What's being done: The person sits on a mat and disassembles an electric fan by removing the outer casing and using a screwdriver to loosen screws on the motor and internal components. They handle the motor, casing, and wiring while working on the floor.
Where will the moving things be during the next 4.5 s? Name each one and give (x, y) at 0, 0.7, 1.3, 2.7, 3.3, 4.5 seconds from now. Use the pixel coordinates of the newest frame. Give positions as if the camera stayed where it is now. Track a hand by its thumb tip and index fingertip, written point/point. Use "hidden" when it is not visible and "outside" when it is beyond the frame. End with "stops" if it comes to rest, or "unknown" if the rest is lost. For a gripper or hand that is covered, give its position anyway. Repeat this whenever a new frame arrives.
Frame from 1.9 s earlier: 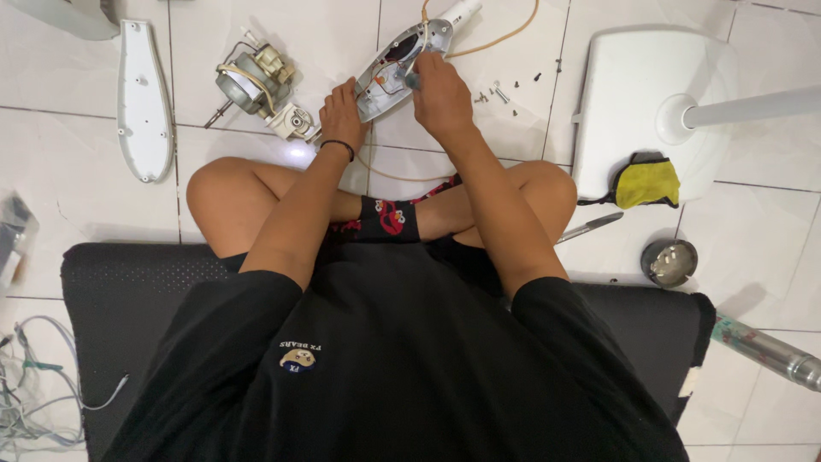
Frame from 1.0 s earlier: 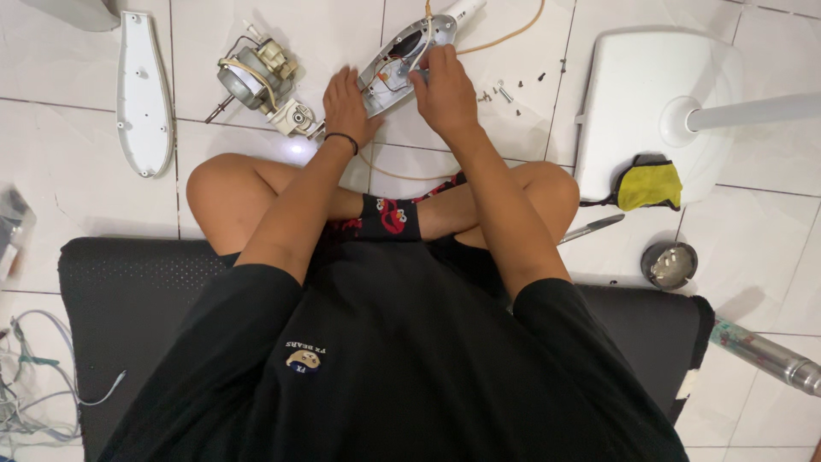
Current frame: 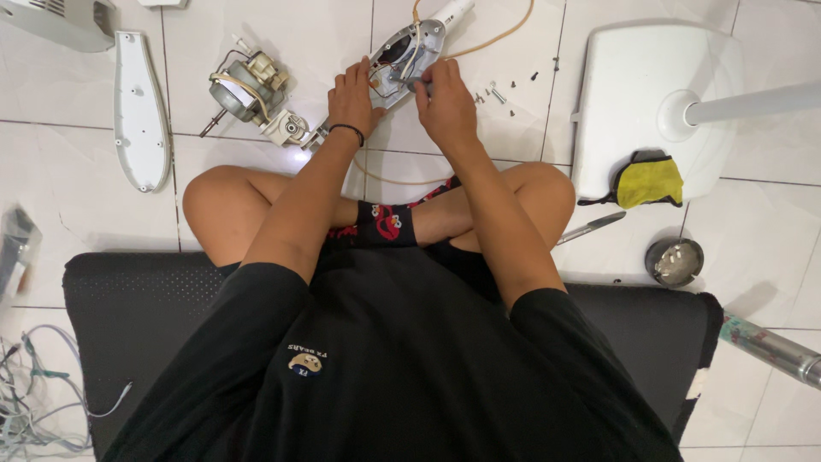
green-handled screwdriver: (417, 85) (458, 110) (542, 79) (513, 85) (448, 98) (437, 99)
white fan neck housing: (396, 67) (399, 49) (399, 49) (376, 83) (382, 91) (384, 92)
left hand: (383, 115)/(363, 57) (383, 101)/(388, 82) (403, 82)/(403, 77) (376, 134)/(342, 69) (385, 128)/(342, 71) (386, 129)/(345, 74)
right hand: (418, 85)/(429, 76) (495, 107)/(497, 114) (577, 103)/(572, 106) (529, 107)/(540, 106) (451, 113)/(472, 104) (432, 109)/(456, 104)

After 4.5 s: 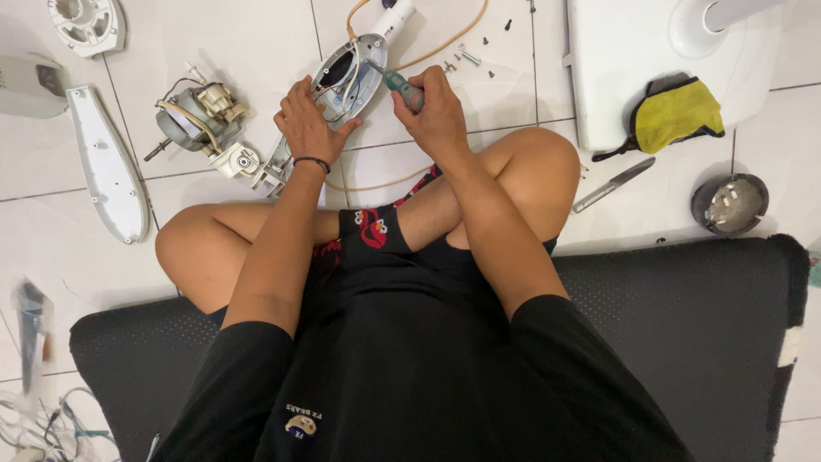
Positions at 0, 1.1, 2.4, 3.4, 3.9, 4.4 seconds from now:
green-handled screwdriver: (396, 82) (387, 70) (378, 67) stops
right hand: (394, 94)/(418, 83) (378, 73)/(409, 76) (372, 75)/(393, 53) (387, 79)/(390, 55) (378, 80)/(386, 57) (378, 83)/(386, 59)

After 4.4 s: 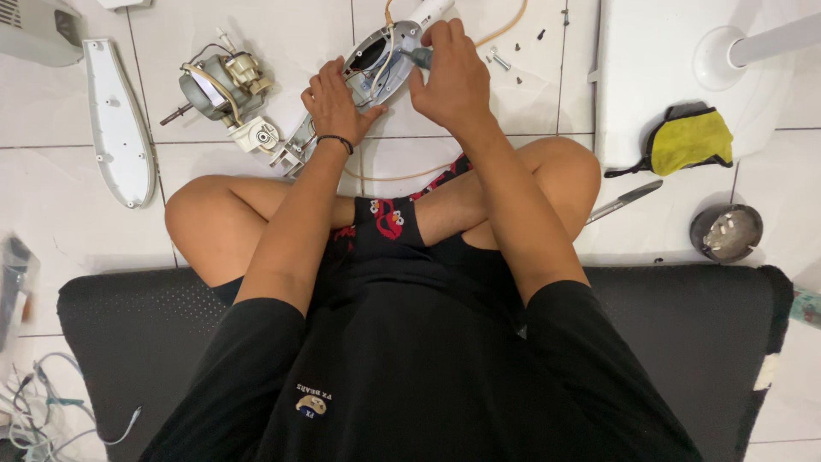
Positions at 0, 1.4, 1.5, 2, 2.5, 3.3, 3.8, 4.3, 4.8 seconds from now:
green-handled screwdriver: (418, 56) (419, 60) (420, 58) (419, 55) (426, 55) (533, 90) (530, 86) (581, 41) (581, 40)
small screw: hidden hidden hidden hidden hidden (469, 60) (460, 76) (475, 73) (484, 65)
left hand: (385, 112)/(337, 60) (384, 113)/(337, 61) (385, 113)/(337, 60) (385, 112)/(336, 59) (384, 111)/(335, 58) (397, 98)/(341, 40) (466, 86)/(468, 74) (475, 77)/(473, 70) (480, 80)/(478, 66)
right hand: (416, 68)/(429, 44) (401, 58)/(436, 51) (411, 52)/(438, 49) (414, 61)/(422, 43) (422, 52)/(435, 38) (586, 87)/(582, 93) (582, 65)/(580, 73) (635, 44)/(626, 51) (635, 40)/(626, 50)

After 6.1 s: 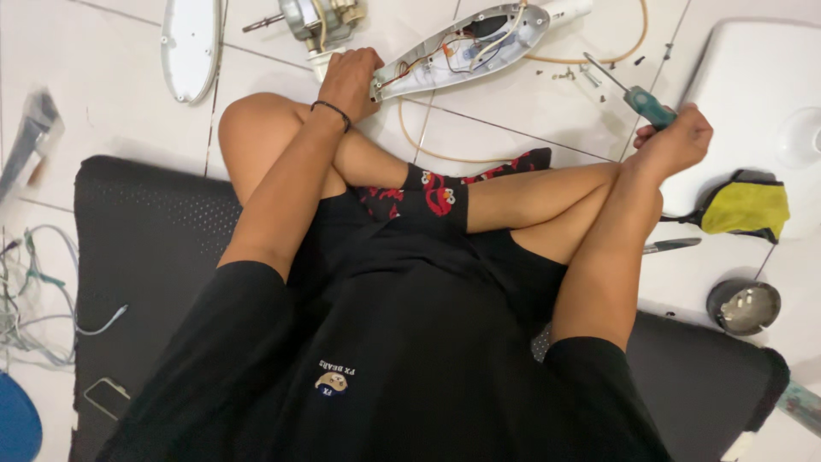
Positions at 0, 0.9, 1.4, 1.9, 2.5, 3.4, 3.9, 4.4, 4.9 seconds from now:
green-handled screwdriver: (635, 98) (625, 87) (623, 87) (608, 93) (608, 94) (477, 106) stops
white fan neck housing: (464, 49) (460, 44) (458, 44) (459, 45) (458, 43) (453, 23) (459, 30) (461, 34) (458, 36)
metal fan motor: (318, 15) outside (303, 3) (306, 6) (310, 10) outside outside stops
left hand: (376, 100)/(378, 66) (380, 105)/(368, 64) (379, 106)/(367, 65) (381, 106)/(368, 63) (382, 103)/(370, 63) (374, 87)/(365, 35) (369, 86)/(369, 48) stops
right hand: (693, 106)/(684, 109) (695, 96)/(685, 102) (693, 93)/(682, 100) (676, 90)/(670, 98) (674, 89)/(666, 96) (494, 86)/(509, 90) outside outside outside

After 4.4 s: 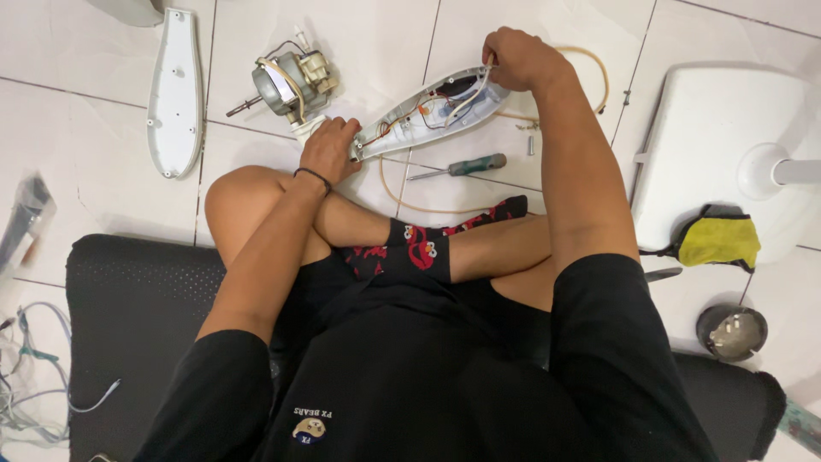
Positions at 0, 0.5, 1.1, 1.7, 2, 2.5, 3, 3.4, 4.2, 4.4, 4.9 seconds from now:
push-button switch assembly: (457, 86) (457, 86) (450, 85) (452, 87) (452, 86) (446, 94) (422, 94) (423, 123) (432, 178) (431, 178) (435, 165)
left hand: (356, 163)/(356, 131) (358, 165)/(357, 133) (358, 163)/(357, 129) (358, 163)/(358, 129) (358, 162)/(358, 128) (358, 161)/(358, 127) (359, 157)/(358, 125) (399, 166)/(392, 120) (412, 187)/(419, 178) (411, 188)/(417, 179) (451, 110)/(454, 81)
right hand: (495, 78)/(491, 64) (487, 76)/(490, 61) (467, 86)/(469, 84) (469, 94)/(470, 97) (469, 97)/(470, 99) (458, 106)/(451, 88) (434, 103)/(431, 93) (422, 153)/(422, 148) (478, 172)/(485, 165) (477, 172)/(482, 168) (513, 84)/(512, 61)

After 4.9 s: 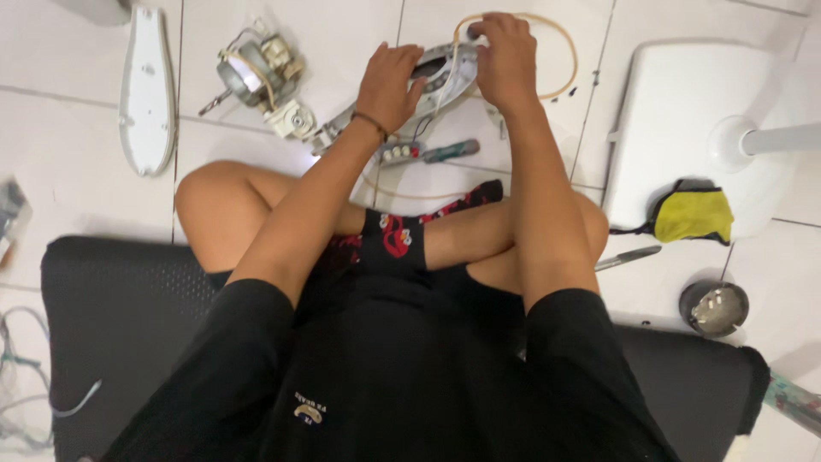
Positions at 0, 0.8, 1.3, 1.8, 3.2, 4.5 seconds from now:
white fan neck housing: (422, 85) (409, 93) (413, 93) (417, 96) (408, 149) (408, 149)
push-button switch assembly: (400, 153) (400, 153) (400, 153) (400, 153) hidden (282, 216)
beige power cord: (575, 58) (575, 50) (570, 50) (562, 9) (442, 254) (111, 234)
left hand: (419, 84)/(419, 54) (429, 49)/(432, 45) (427, 50)/(431, 49) (435, 63)/(432, 39) (336, 258)/(344, 237) (178, 202)/(211, 203)
right hand: (479, 54)/(476, 31) (460, 54)/(454, 33) (459, 40)/(456, 33) (492, 46)/(492, 33) (330, 330)/(307, 319) (377, 172)/(350, 134)

